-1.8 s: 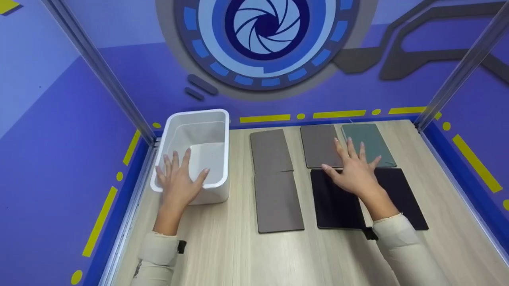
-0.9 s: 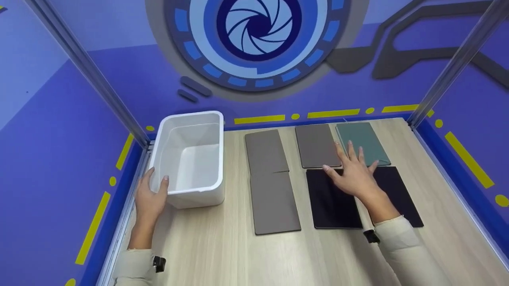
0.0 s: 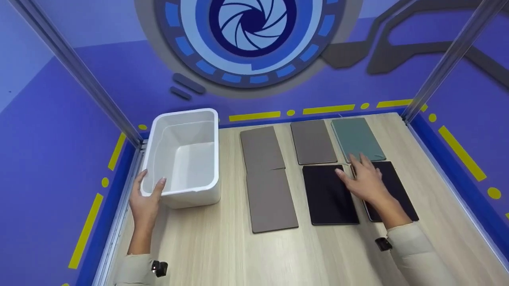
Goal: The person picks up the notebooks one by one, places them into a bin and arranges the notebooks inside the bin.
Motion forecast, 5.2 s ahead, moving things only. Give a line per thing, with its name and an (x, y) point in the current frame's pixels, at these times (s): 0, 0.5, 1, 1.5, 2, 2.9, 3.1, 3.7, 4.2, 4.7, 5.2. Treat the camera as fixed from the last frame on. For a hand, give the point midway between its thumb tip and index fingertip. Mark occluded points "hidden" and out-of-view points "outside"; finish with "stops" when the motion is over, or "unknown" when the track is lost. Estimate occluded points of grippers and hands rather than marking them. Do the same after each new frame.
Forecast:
right hand: (345, 165) (361, 173) (383, 183) (389, 191) (392, 192) (394, 192) stops

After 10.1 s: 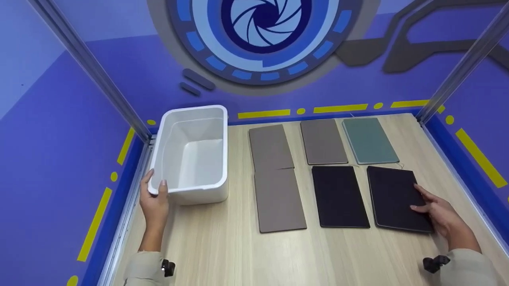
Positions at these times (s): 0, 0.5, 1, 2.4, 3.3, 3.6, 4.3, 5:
black notebook: (398, 199) (398, 198) (398, 197) (399, 197) (393, 183) (387, 178) (370, 170) (359, 165)
right hand: (413, 196) (413, 196) (412, 196) (415, 196) (413, 181) (407, 177) (391, 168) (380, 161)

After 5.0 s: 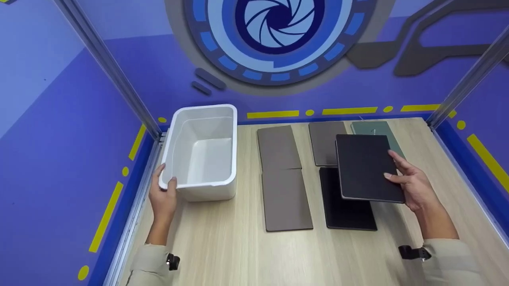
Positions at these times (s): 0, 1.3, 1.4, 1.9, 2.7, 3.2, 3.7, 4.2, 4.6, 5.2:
white plastic bin: (200, 153) (211, 159) stops
black notebook: (368, 167) (359, 160) (356, 159) (339, 157) (295, 152) (272, 149) (255, 148) (244, 149) (233, 152) (214, 153)
left hand: (173, 174) (184, 182) stops
right hand: (389, 164) (379, 157) (376, 157) (358, 154) (315, 147) (291, 144) (274, 142) (264, 144) (253, 146) (234, 144)

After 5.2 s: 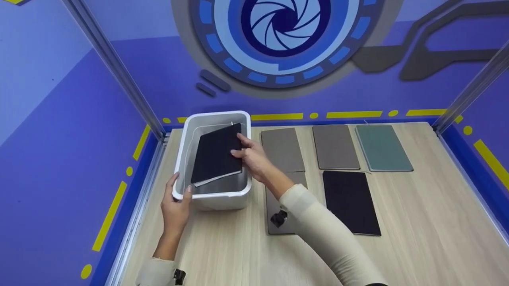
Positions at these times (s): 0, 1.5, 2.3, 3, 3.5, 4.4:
black notebook: (218, 155) (221, 171) stops
right hand: (237, 146) (277, 146) (338, 176) (354, 187) (365, 198) (364, 203)

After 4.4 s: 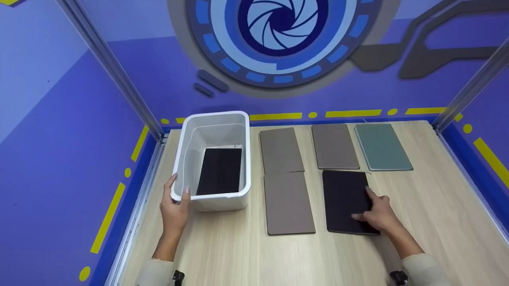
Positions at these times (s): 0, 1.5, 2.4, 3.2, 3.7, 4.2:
black notebook: (349, 202) (351, 201) (354, 202) (354, 198) (355, 193) (354, 190)
right hand: (364, 203) (368, 202) (370, 200) (371, 195) (372, 190) (371, 187)

